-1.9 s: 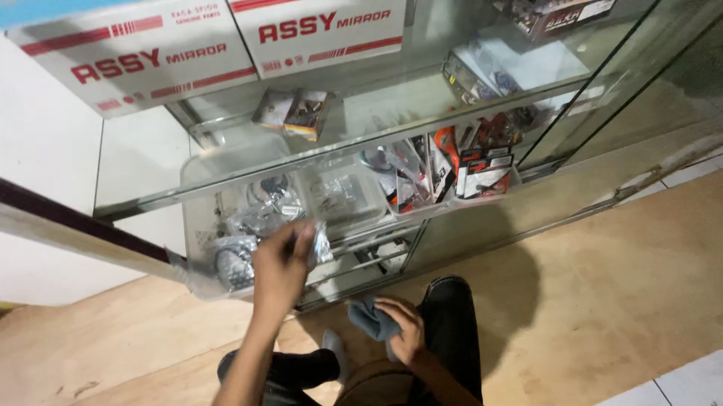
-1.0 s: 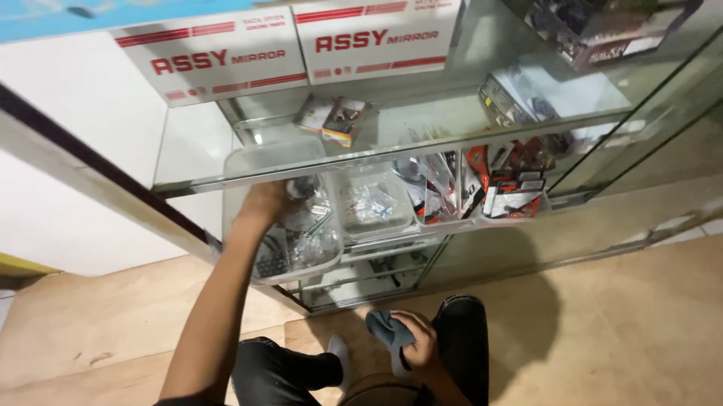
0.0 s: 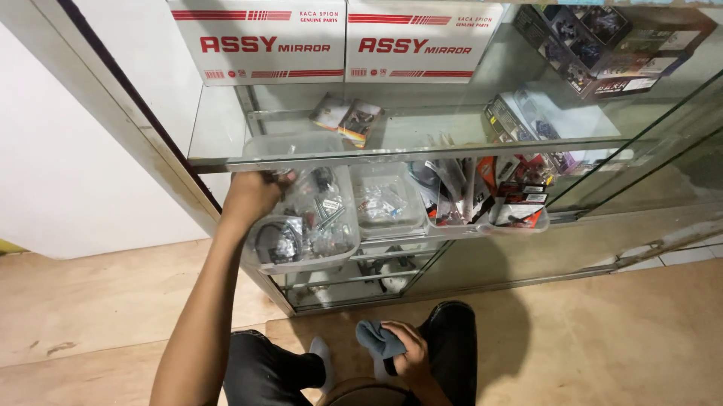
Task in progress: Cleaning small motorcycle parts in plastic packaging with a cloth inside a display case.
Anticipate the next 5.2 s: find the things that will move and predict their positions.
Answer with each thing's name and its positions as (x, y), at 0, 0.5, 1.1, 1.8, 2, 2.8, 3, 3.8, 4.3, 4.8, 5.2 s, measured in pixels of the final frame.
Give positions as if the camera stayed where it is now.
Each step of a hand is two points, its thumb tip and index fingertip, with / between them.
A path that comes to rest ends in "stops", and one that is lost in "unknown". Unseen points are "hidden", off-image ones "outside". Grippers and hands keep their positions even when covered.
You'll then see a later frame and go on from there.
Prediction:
dark grey cloth: (378, 339) (378, 341) (387, 338) (348, 356) (369, 336) (395, 317) (400, 316) (357, 352) (383, 352) (350, 358) (388, 318)
small clear parts packet: (279, 180) (304, 213) (338, 302) (344, 314) (340, 320) stops
left hand: (289, 179)/(281, 180) (311, 223)/(310, 225) (329, 305)/(346, 287) (316, 324)/(341, 320) (315, 317)/(342, 306) (316, 311)/(349, 298) (314, 311)/(349, 298) (315, 317)/(343, 314) (316, 314)/(348, 303) (313, 319)/(338, 316) (319, 308)/(348, 287)
right hand: (393, 348)/(384, 327) (393, 363)/(383, 328) (398, 352)/(392, 323) (344, 363)/(337, 353) (353, 335)/(365, 324) (399, 321)/(401, 305) (404, 320)/(406, 303) (344, 353)/(353, 344) (359, 350)/(392, 347) (335, 362)/(346, 349) (387, 335)/(391, 309)

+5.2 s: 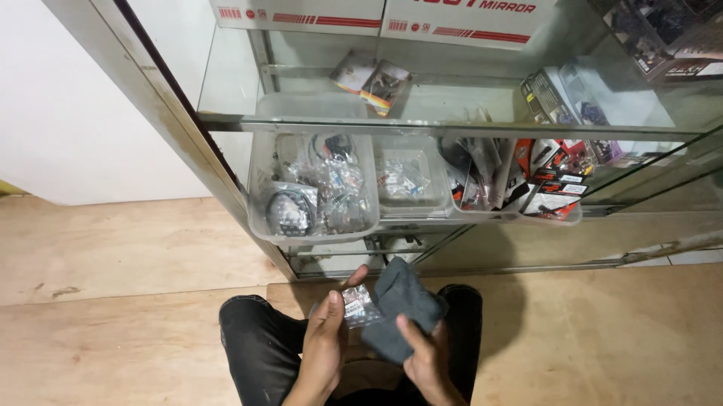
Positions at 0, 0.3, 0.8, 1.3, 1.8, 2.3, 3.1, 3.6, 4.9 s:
dark grey cloth: (403, 306) (398, 310) (356, 339) (359, 347) (380, 310) (364, 312) (395, 303) (364, 328) (383, 309)
small clear parts packet: (358, 306) (364, 299) (340, 300) (343, 304) (347, 315) (343, 330) (340, 316) (339, 315) (354, 314)
left hand: (336, 292)/(367, 272) (340, 296)/(350, 272) (314, 296)/(341, 269) (310, 301)/(354, 271) (317, 299)/(362, 281) (323, 299)/(358, 293) (318, 300)/(348, 281) (321, 303)/(353, 284) (339, 301)/(349, 275)
right hand: (402, 323)/(406, 296) (377, 318)/(385, 304) (356, 345)/(355, 327) (357, 352)/(361, 339) (380, 313)/(385, 295) (361, 313)/(359, 299) (382, 301)/(397, 291) (355, 329)/(363, 317) (364, 323)/(371, 298)

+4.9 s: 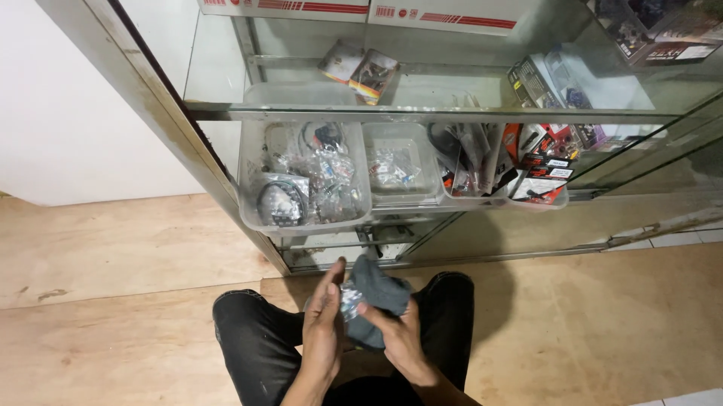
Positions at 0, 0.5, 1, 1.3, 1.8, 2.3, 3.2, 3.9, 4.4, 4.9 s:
dark grey cloth: (378, 295) (346, 315) (343, 326) (367, 292) (382, 290) (378, 301) (388, 318) (402, 296) (386, 305) (372, 321)
small clear parts packet: (350, 301) (336, 279) (338, 284) (339, 300) (353, 298) (352, 309) (345, 285) (344, 291) (348, 294) (351, 288)
left hand: (335, 288)/(344, 263) (307, 292)/(336, 261) (307, 289)/(350, 267) (317, 291)/(342, 271) (341, 291)/(358, 272) (338, 289)/(370, 283) (331, 290)/(352, 268) (332, 293)/(352, 274) (337, 303)/(346, 295) (342, 297)/(361, 285)
right hand: (361, 310)/(367, 285) (345, 315)/(348, 300) (339, 329)/(336, 320) (372, 295)/(371, 277) (378, 291)/(381, 274) (370, 301)/(378, 286) (370, 316)/(396, 301) (397, 302)/(408, 279) (374, 305)/(386, 289) (365, 323)/(369, 313)

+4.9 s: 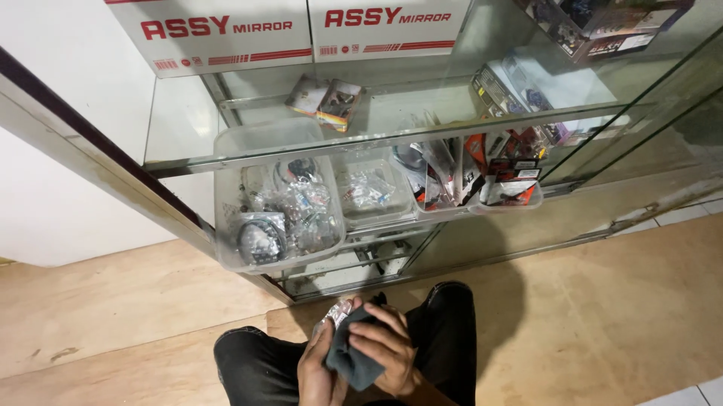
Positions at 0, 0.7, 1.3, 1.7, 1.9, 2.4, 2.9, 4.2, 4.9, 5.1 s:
dark grey cloth: (352, 347) (389, 311) (388, 311) (392, 312) (398, 307) (333, 353) (359, 313) (338, 350) (341, 332) (342, 332)
small clear parts packet: (338, 314) (349, 204) (369, 186) stops
small clear parts packet: hidden hidden hidden hidden (265, 209) (335, 302) (323, 315) (335, 308) hidden hidden
left hand: (325, 326)/(344, 310) (353, 204)/(345, 194) (307, 211)/(306, 179) (290, 201)/(289, 198) (258, 222)/(269, 192) (319, 321)/(334, 295) (308, 318)/(324, 294) (312, 322)/(335, 298) (320, 324)/(337, 305) (308, 323)/(337, 310)
right hand: (346, 350)/(349, 340) (399, 323)/(393, 299) (398, 321)/(393, 299) (399, 322)/(397, 298) (405, 319)/(402, 293) (333, 353)/(335, 346) (366, 317)/(362, 293) (337, 350)/(332, 341) (343, 337)/(341, 319) (339, 335)/(340, 318)

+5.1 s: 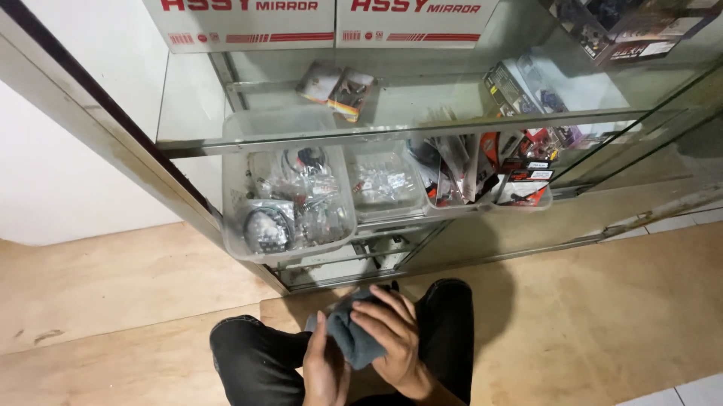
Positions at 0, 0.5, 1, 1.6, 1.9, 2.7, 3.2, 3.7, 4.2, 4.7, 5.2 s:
dark grey cloth: (354, 328) (349, 334) (364, 322) (351, 348) (364, 322) (349, 339) (365, 323) (366, 321) (380, 311) (386, 315) (364, 318)
small clear parts packet: hidden hidden (341, 326) (346, 309) (337, 319) (346, 302) (338, 319) (338, 319) (345, 314) (353, 307) (333, 316)
left hand: (317, 318)/(345, 306) (317, 319)/(348, 309) (325, 316)/(348, 296) (311, 318)/(350, 293) (315, 316)/(351, 295) (310, 321)/(350, 310) (316, 315)/(353, 299) (317, 318)/(345, 304) (319, 314)/(351, 300) (320, 318)/(328, 290) (316, 317)/(331, 288)
right hand: (350, 332)/(352, 314) (343, 338)/(340, 326) (362, 326)/(361, 307) (347, 351)/(343, 339) (362, 326)/(361, 309) (347, 343)/(342, 332) (361, 324)/(362, 306) (361, 327)/(363, 305) (371, 323)/(373, 305) (370, 329)/(379, 309) (356, 320)/(366, 298)

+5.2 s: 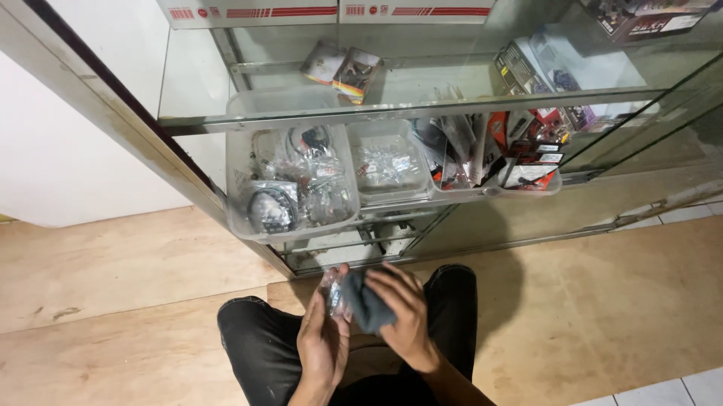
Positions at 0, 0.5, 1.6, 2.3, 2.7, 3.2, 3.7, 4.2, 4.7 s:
dark grey cloth: (366, 299) (352, 323) (359, 316) (362, 306) (367, 298) (360, 308) (361, 314) (356, 318) (346, 325)
small clear parts packet: (336, 295) (342, 283) (345, 281) (340, 279) (341, 296) (337, 286) (337, 289) (338, 288) (340, 283)
left hand: (318, 295)/(334, 268) (316, 296)/(352, 277) (319, 289)/(356, 273) (324, 291)/(342, 287) (322, 293)/(343, 278) (320, 293)/(346, 274) (317, 293)/(344, 277) (317, 295)/(340, 286) (310, 293)/(352, 277)
right hand: (358, 301)/(368, 279) (352, 323)/(347, 308) (356, 317)/(359, 299) (358, 307)/(363, 286) (355, 296)/(364, 278) (348, 306)/(354, 291) (347, 316)/(355, 302) (355, 316)/(352, 302) (346, 326)/(339, 316)

